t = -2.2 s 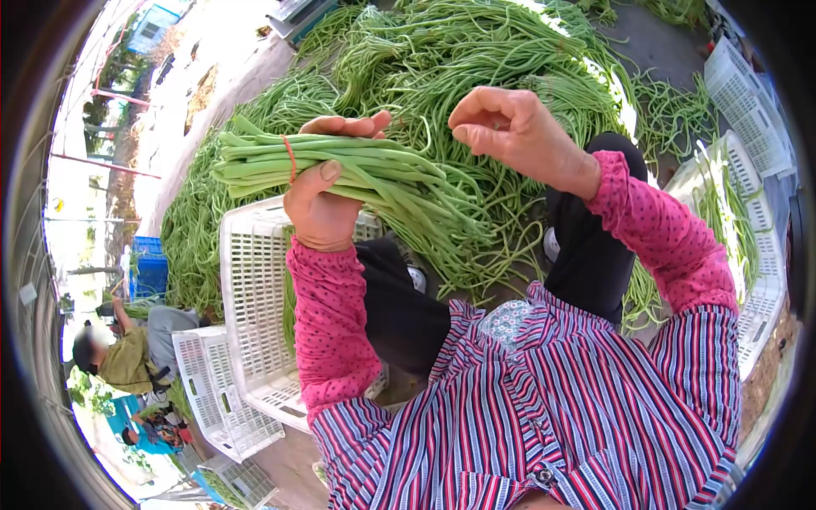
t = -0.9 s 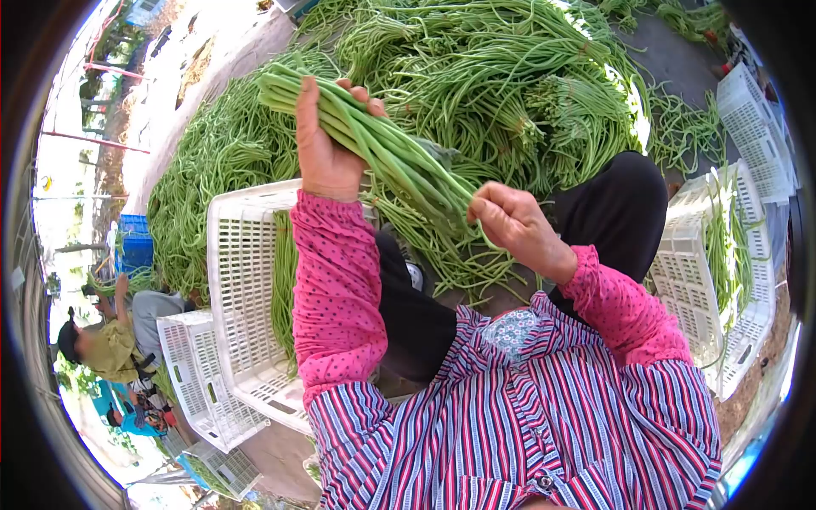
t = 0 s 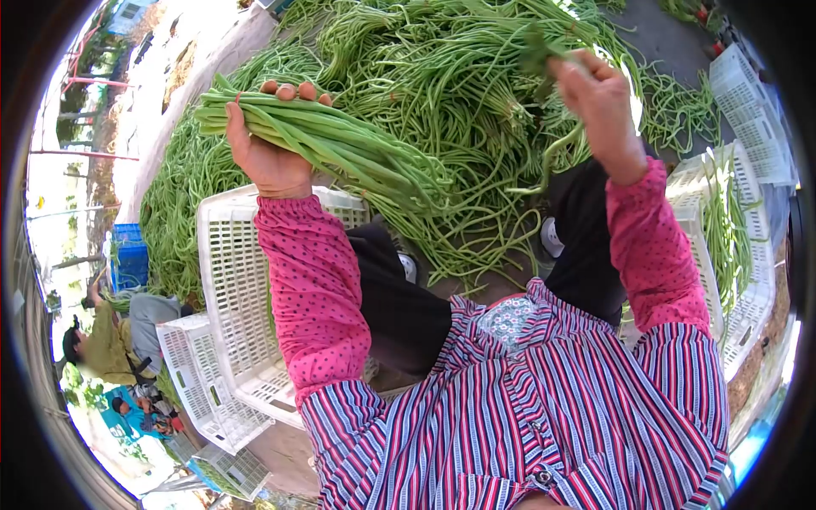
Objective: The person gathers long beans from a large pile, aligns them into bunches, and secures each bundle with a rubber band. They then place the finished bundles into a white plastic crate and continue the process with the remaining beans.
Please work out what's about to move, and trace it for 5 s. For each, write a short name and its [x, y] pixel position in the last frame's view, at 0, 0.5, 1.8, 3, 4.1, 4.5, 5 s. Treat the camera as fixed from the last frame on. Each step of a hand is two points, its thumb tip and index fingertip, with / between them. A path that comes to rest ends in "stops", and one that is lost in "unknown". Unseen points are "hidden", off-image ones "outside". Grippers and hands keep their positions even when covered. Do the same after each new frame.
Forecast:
rubber-banded bundle of long beans: [331, 140] [337, 109] [393, 121] [393, 122] [375, 114] [381, 114] [389, 109]
single long bean: [561, 76] [716, 184] hidden hidden hidden hidden hidden
handful of loose long beans: hidden hidden [451, 138] [463, 80] [450, 98] [434, 104] [453, 87]
left hand: [229, 105]/[272, 84] [290, 62]/[291, 56] [346, 66]/[365, 67] [392, 94]/[401, 70] [327, 56]/[344, 75] [339, 70]/[352, 65] [362, 60]/[365, 56]
right hand: [559, 63]/[555, 62] [722, 187]/[719, 201] [463, 153]/[463, 174] [460, 101]/[459, 96] [423, 122]/[427, 118] [417, 125]/[416, 116] [439, 101]/[436, 101]

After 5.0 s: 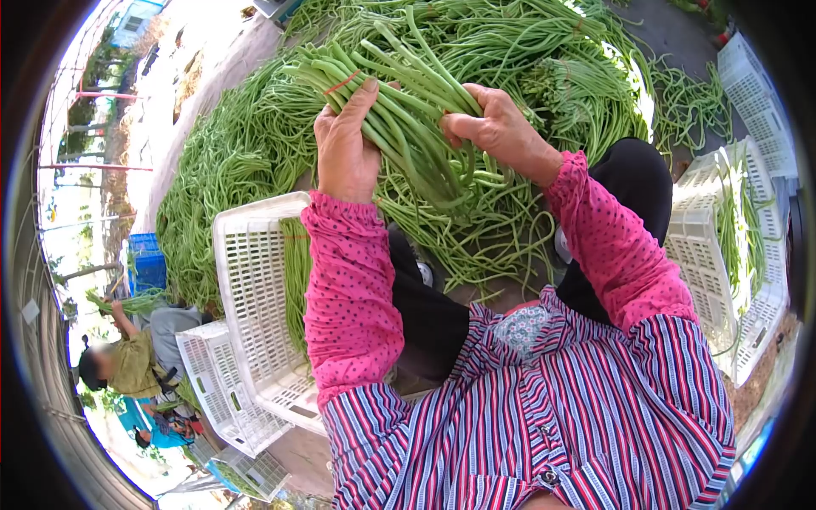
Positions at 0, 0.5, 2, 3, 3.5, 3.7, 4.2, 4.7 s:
rubber-banded bundle of long beans: [398, 130] [390, 143] [399, 121] [405, 172] [409, 182] [418, 175] [429, 116] [430, 124]
handful of loose long beans: [459, 105] [482, 156] [435, 138] hidden [751, 206] [743, 225] hidden hidden
left hand: [368, 83]/[371, 77] [337, 93]/[340, 95] [392, 104]/[384, 93] [345, 96]/[345, 104] [349, 105]/[346, 106] [370, 110]/[353, 96] [370, 32]/[377, 16] [416, 21]/[391, 29]
right hand: [446, 120]/[443, 119] [476, 168]/[483, 180] [419, 158]/[417, 140] unknown

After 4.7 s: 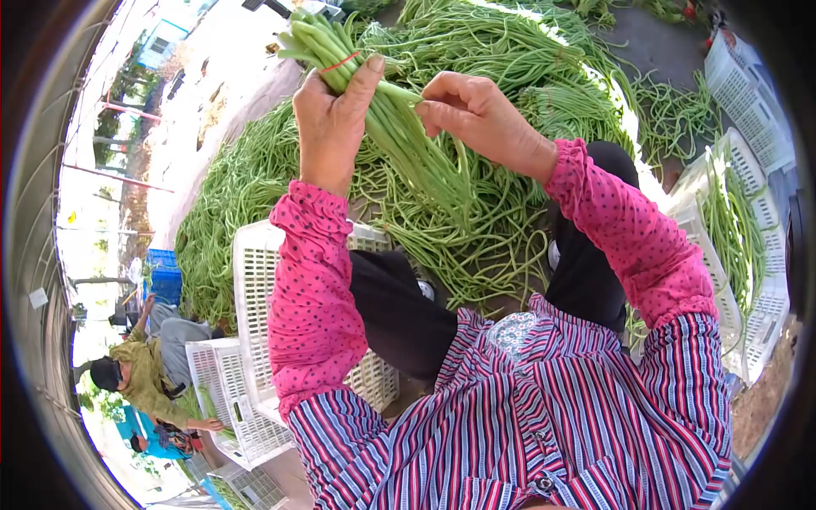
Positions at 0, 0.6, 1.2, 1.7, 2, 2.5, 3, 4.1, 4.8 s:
rubber-banded bundle of long beans: [393, 125] [411, 195] [373, 124] [418, 76] [376, 95] [354, 128] [377, 96] [383, 116] [398, 113]
single long bean: [416, 102] [467, 162] hidden hidden hidden hidden hidden hidden hidden
single long bean: hidden hidden hidden hidden [463, 90] [501, 125] [428, 87] [453, 55] [509, 111]
left hand: [377, 60]/[368, 67] [344, 113]/[352, 120] [320, 78]/[332, 72] [375, 0]/[382, 1] outside/[332, 9] [274, 58]/[278, 66] [310, 4]/[318, 15] [329, 69]/[358, 51] [336, 24]/[352, 22]
right hand: [420, 112]/[421, 110] [481, 166]/[483, 182] unknown

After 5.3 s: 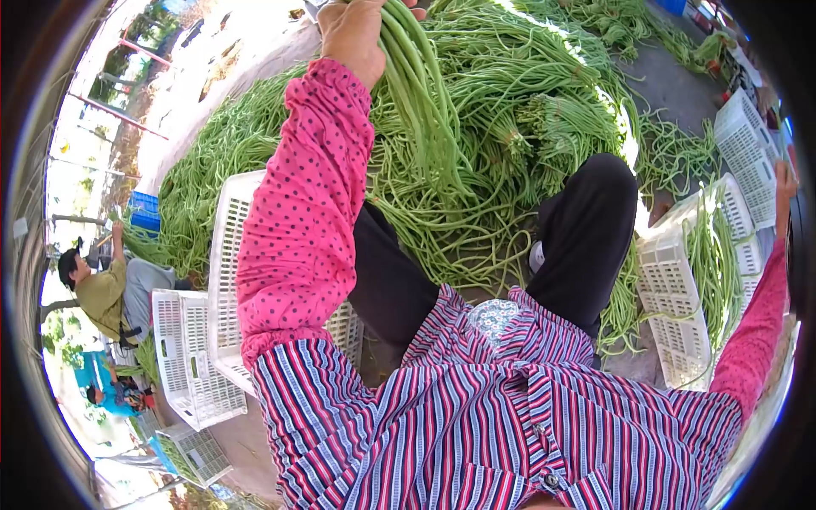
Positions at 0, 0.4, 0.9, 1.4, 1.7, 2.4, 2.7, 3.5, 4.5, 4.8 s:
rubber-banded bundle of long beans: [416, 74] [438, 41] [424, 37] [439, 70] [431, 69] [454, 28] [479, 7] [372, 64] hidden hidden
single long bean: hidden hidden hidden [555, 87] [717, 138] hidden hidden hidden hidden hidden
single long bean: hidden hidden hidden hidden hidden hidden [507, 42] [771, 193] hidden hidden
right hand: [775, 168]/[777, 165] [686, 88]/[682, 80] [456, 41]/[461, 49] [548, 79]/[546, 106] [727, 114]/[712, 114] [665, 80]/[656, 76] [501, 39]/[509, 37] unknown

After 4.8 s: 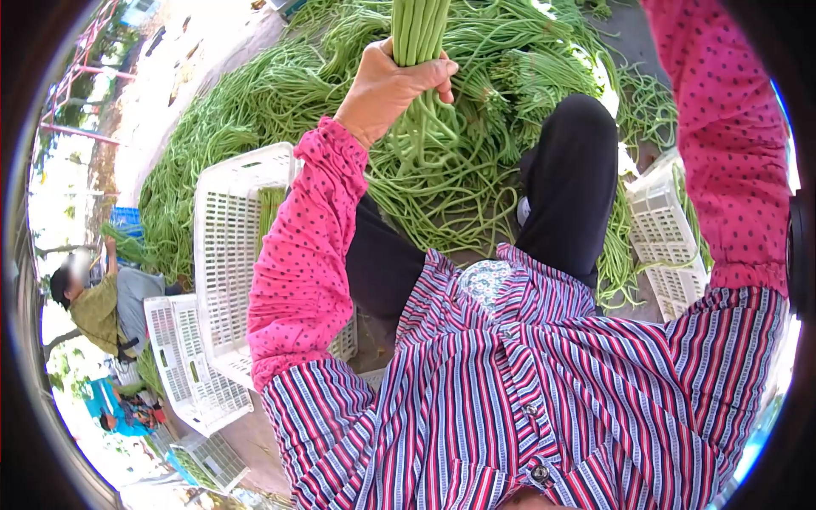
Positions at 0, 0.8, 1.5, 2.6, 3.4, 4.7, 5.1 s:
rubber-banded bundle of long beans: hidden [147, 245] [263, 258] [289, 231] hidden hidden hidden
rubber-banded bundle of long beans: hidden hidden hidden [475, 43] [532, 39] [306, 66] [341, 71]

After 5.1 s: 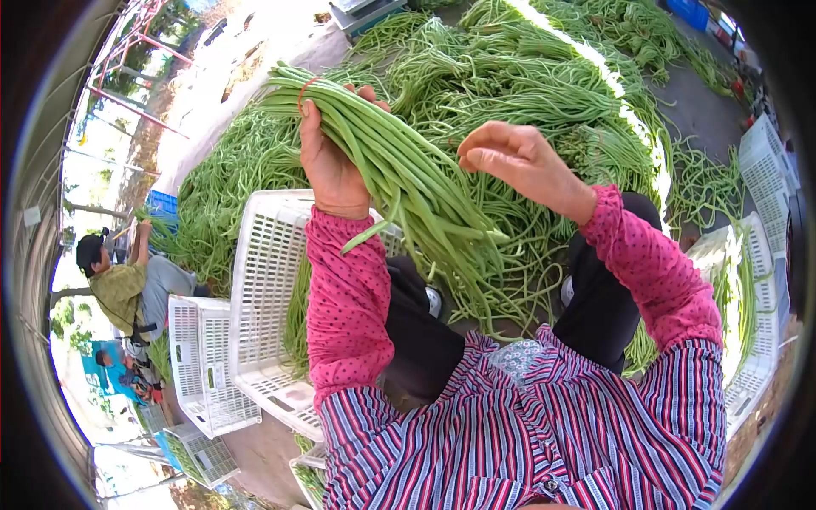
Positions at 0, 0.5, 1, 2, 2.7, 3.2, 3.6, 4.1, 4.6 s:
rubber-banded bundle of long beans: [389, 159] [387, 164] [373, 181] [415, 158] [422, 144] [422, 149] [417, 164] [420, 174] [421, 181]
few loose long beans: hidden [439, 161] [476, 155] [464, 133] [515, 118] [497, 122] [528, 103] [508, 117] [471, 139]
left hand: [305, 106]/[326, 85] [331, 114]/[347, 98] [293, 134]/[326, 119] [392, 100]/[422, 101] [424, 109]/[415, 94] [401, 78]/[409, 84] [365, 103]/[377, 103] [377, 115]/[399, 113] [396, 115]/[414, 116]
right hand: [476, 153]/[464, 154] [446, 159]/[443, 165] [483, 163]/[483, 179] [461, 141]/[463, 160] [497, 123]/[493, 126] [496, 130]/[490, 124] [506, 102]/[496, 116] [491, 118]/[486, 126] [470, 152]/[476, 148]

